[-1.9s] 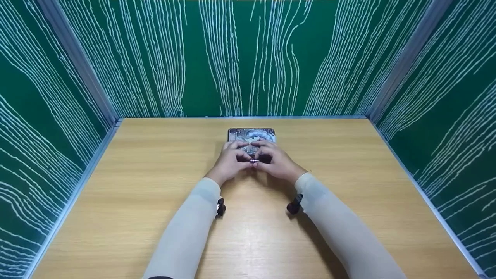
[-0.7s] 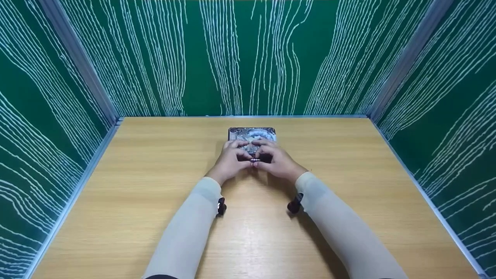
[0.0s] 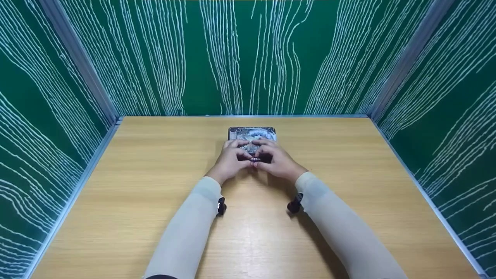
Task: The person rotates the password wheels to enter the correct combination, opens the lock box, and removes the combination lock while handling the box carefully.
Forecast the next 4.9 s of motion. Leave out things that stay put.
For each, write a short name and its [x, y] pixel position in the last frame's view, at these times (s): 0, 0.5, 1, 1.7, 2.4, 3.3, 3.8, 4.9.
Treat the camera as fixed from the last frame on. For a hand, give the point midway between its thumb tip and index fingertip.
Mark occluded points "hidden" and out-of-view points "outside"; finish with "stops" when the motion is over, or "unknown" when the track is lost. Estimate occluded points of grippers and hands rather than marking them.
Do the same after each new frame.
small combination padlock: [255, 160] [255, 160] [255, 160] [255, 159] [255, 158] [255, 158] [252, 163] [253, 181]
left hand: [263, 160] [263, 160] [262, 160] [262, 160] [261, 159] [262, 156] [261, 163] [263, 183]
right hand: [265, 160] [266, 160] [268, 158] [267, 157] [267, 157] [267, 155] [264, 164] [266, 182]

